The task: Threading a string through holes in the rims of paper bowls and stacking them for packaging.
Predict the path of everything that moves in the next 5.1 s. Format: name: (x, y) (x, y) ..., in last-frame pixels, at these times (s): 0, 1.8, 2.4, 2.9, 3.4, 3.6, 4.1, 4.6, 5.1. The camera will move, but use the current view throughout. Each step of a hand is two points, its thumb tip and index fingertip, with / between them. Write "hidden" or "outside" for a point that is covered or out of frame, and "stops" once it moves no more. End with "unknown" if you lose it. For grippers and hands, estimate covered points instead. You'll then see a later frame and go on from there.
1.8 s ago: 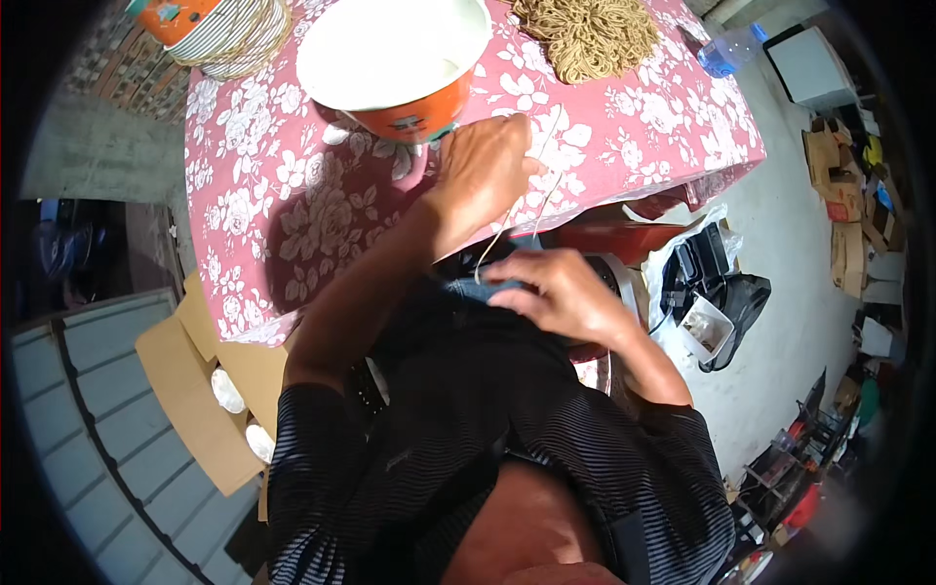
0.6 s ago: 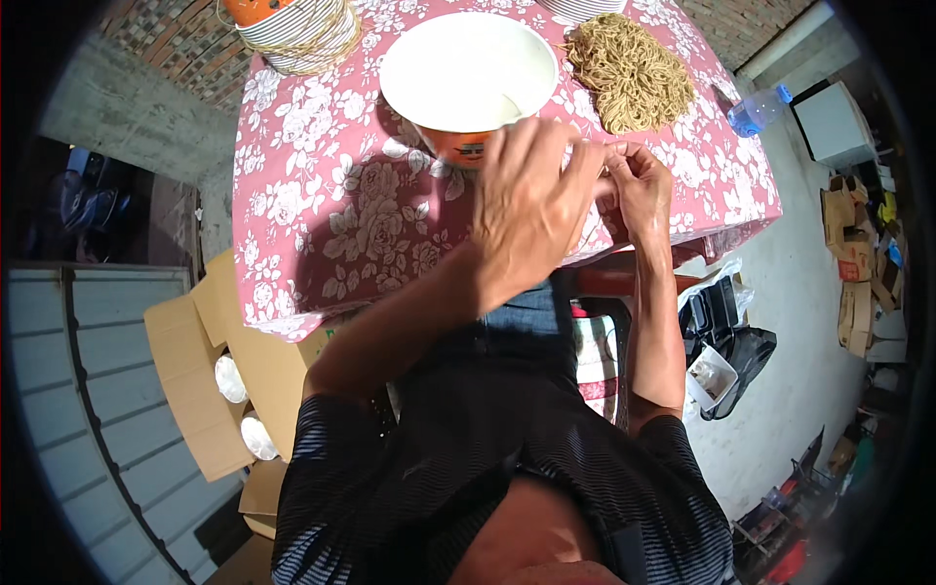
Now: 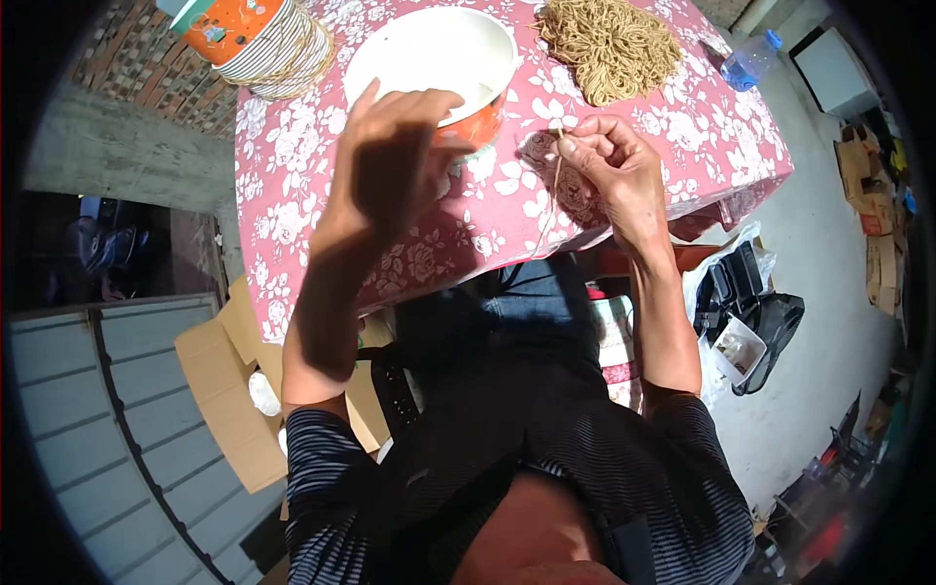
orange paper bowl with white inside: (439, 73) (428, 79) (417, 110) (411, 95) (419, 139) (415, 139) (420, 141) (426, 143) (442, 130)
piece of tan string: (554, 190) (466, 200) (456, 210) (443, 209) (477, 148) (470, 144) (471, 150) (490, 157) (479, 210)
left hand: (450, 136)/(457, 105) (429, 129)/(409, 109) (385, 90)/(398, 79) (366, 109)/(388, 82) (385, 109)/(411, 84) (374, 109)/(400, 91) (382, 103)/(389, 90) (402, 135)/(392, 95) (429, 155)/(414, 100)
right hand: (565, 144)/(572, 133) (465, 150)/(473, 141) (439, 157)/(444, 147) (421, 158)/(423, 150) (431, 45)/(438, 32) (426, 44)/(437, 31) (428, 46)/(439, 35) (460, 45)/(475, 34) (474, 168)/(491, 152)

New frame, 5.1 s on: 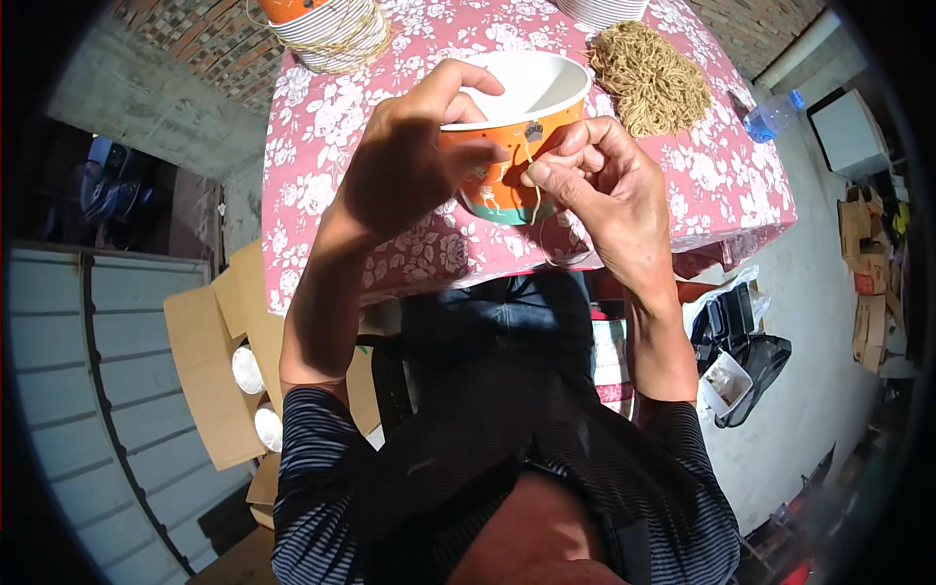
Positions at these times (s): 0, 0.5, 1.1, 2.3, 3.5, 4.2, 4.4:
orange paper bowl with white inside: (512, 129) (513, 119) (514, 111) (501, 100) (471, 114) stops
piece of tan string: (535, 208) (532, 205) (539, 205) (546, 174) (581, 172) (565, 181) (569, 172)
left hand: (495, 149)/(492, 96) (509, 154)/(506, 99) (521, 172)/(532, 116) (520, 126)/(520, 135) (576, 150)/(566, 159) (571, 167)/(574, 151) (572, 186)/(583, 163)
right hand: (538, 169)/(555, 158) (541, 166)/(559, 158) (547, 168)/(566, 165) (554, 179)/(563, 171) (611, 181)/(587, 173) (573, 199)/(575, 199) (580, 192)/(578, 199)

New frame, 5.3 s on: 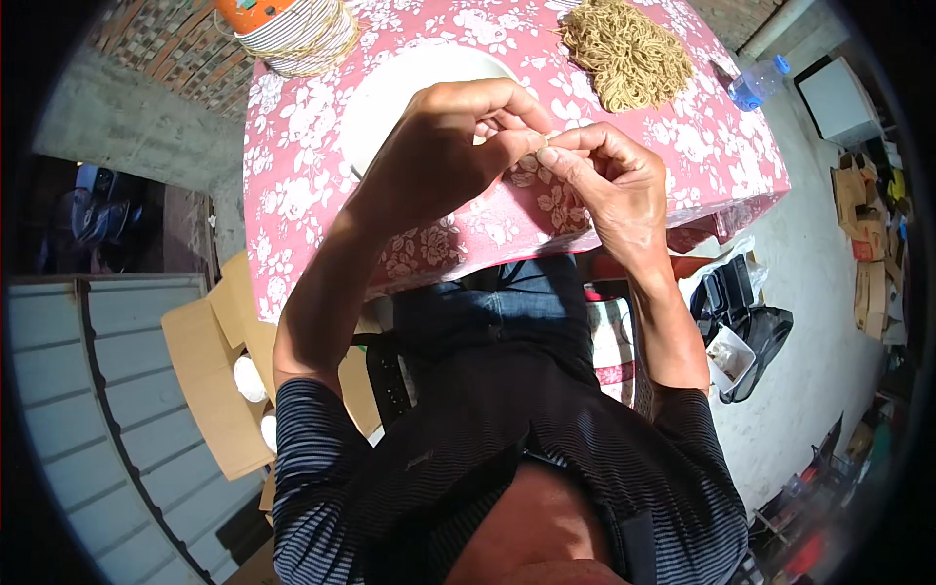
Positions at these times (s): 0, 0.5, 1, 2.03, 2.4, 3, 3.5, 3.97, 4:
piece of tan string: (544, 142) (534, 154) (538, 157) (542, 164) (550, 164) (550, 161) (582, 170) (592, 190) (595, 193)
left hand: (532, 145)/(534, 135) (527, 144)/(526, 143) (528, 144)/(527, 141) (539, 150)/(529, 155) (538, 156)/(532, 159) (508, 149)/(514, 131) (563, 187)/(575, 159) (555, 198)/(570, 185) (556, 199)/(570, 186)
right hand: (549, 153)/(546, 148) (535, 166)/(542, 167) (549, 166)/(552, 166) (563, 180)/(559, 168) (551, 181)/(562, 159) (580, 170)/(581, 169) (595, 175)/(591, 168) (613, 183)/(610, 158) (618, 186)/(613, 164)

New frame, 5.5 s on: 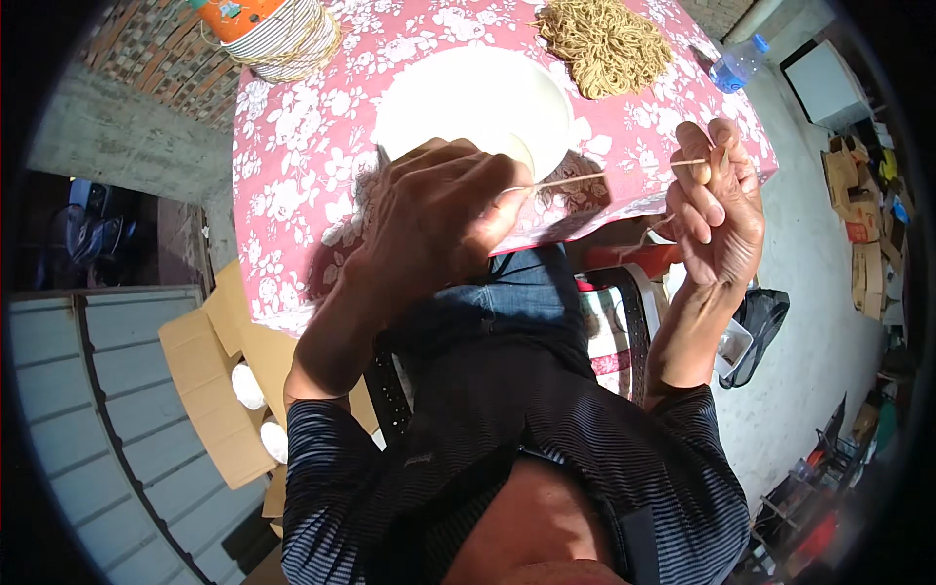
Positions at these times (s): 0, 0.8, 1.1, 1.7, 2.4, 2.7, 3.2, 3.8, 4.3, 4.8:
orange paper bowl with white inside: (474, 114) (433, 144) (397, 182) (416, 146) (466, 145) (433, 124) (431, 118) (438, 124) (454, 105) (459, 103)
piece of tan string: (600, 174) (554, 120) (546, 99) (569, 119) (582, 162) (539, 170) (502, 140) (516, 179) (541, 121) (543, 130)
left hand: (506, 190)/(517, 184) (335, 137)/(342, 138) (345, 132)/(348, 129) (346, 94)/(356, 91) (436, 122)/(447, 81) (475, 216)/(461, 182) (447, 158)/(450, 125) (413, 112)/(425, 107) (448, 153)/(450, 142) (458, 166)/(461, 161)
right hand: (724, 156)/(713, 129) (648, 131)/(644, 114) (677, 94)/(658, 78) (701, 127)/(694, 100) (683, 152)/(697, 109) (591, 190)/(594, 132) (500, 161)/(507, 119) (487, 126)/(496, 85) (516, 155)/(549, 79) (516, 160)/(545, 85)

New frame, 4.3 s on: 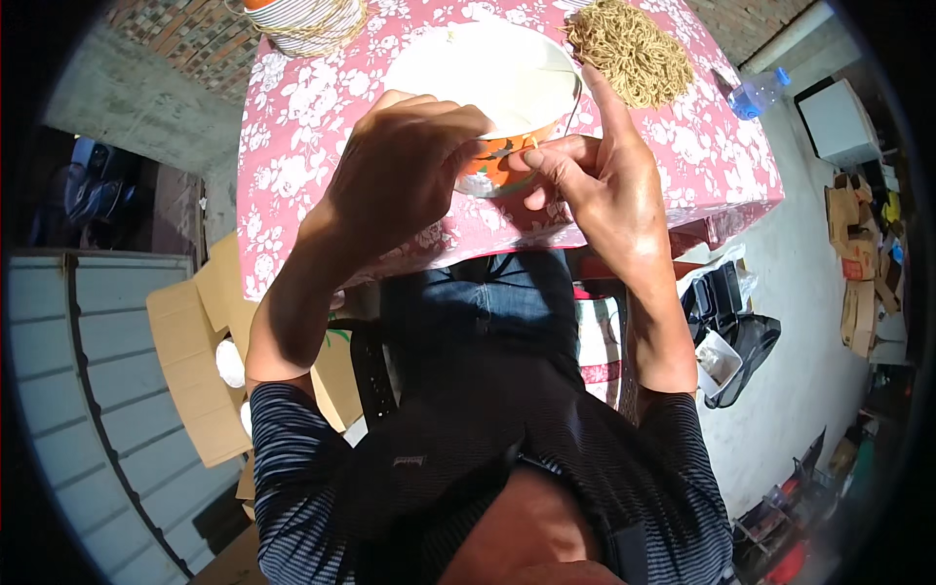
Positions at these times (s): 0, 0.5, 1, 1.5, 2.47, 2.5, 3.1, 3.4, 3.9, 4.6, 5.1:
orange paper bowl with white inside: (487, 97) (492, 95) (484, 96) (491, 95) (486, 97) (487, 96) (501, 105) (496, 116) (498, 110) (517, 122) (524, 121)
piece of tan string: (567, 124) (566, 134) (561, 98) (555, 90) (575, 140) (576, 140) (572, 153) (577, 127) (579, 146) (573, 169) (587, 165)
left hand: (471, 145)/(475, 134) (479, 159)/(482, 154) (490, 154)/(508, 139) (533, 163)/(537, 157) (543, 124)/(549, 133) (544, 130)/(547, 137) (564, 163)/(562, 171) (556, 164)/(552, 174) (568, 148)/(563, 151) (562, 156)/(581, 140) (564, 150)/(579, 122)
right hand: (539, 155)/(578, 84) (538, 160)/(573, 89) (533, 169)/(540, 122) (543, 171)/(541, 141) (554, 176)/(566, 116) (557, 179)/(567, 117) (604, 132)/(598, 129) (611, 154)/(588, 139) (574, 175)/(578, 157) (592, 195)/(595, 190) (601, 173)/(601, 172)

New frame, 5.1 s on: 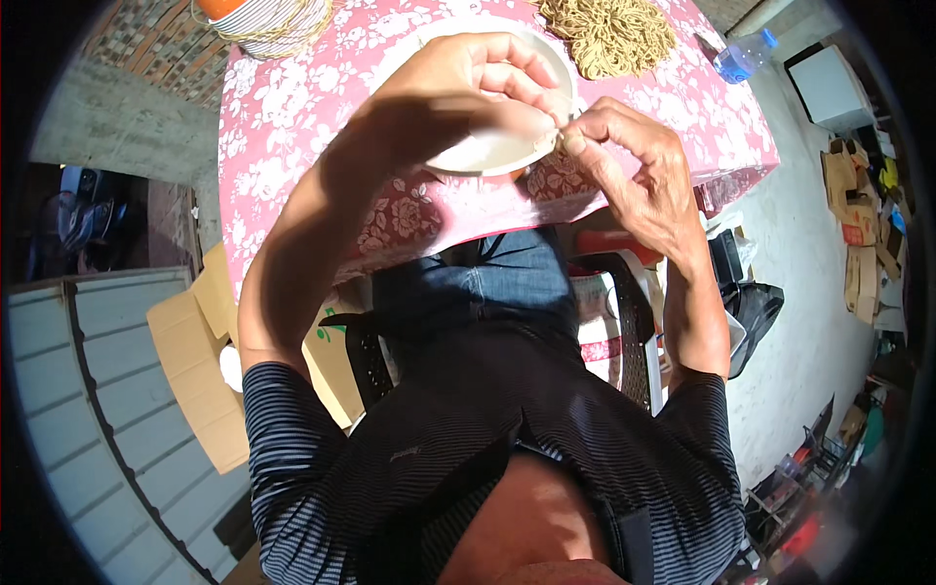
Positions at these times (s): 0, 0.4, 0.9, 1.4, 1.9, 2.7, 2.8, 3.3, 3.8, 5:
piece of tan string: (560, 137) (558, 109) (566, 135) (559, 138) (568, 140) (569, 128) (566, 132) (573, 139) (571, 149) (586, 152)
left hand: (532, 124)/(548, 93) (515, 110)/(523, 83) (514, 106)/(532, 87) (527, 114)/(548, 86) (543, 144)/(561, 98) (561, 127)/(559, 108) (557, 127)/(558, 107) (554, 137)/(556, 127) (564, 137)/(565, 143) (557, 127)/(565, 110)
right hand: (577, 144)/(577, 143) (580, 115)/(574, 115) (584, 145)/(579, 139) (579, 152)/(576, 143) (580, 150)/(576, 141) (586, 137)/(578, 120) (577, 145)/(574, 131) (578, 148)/(577, 144) (585, 149)/(586, 137) (609, 142)/(599, 146)

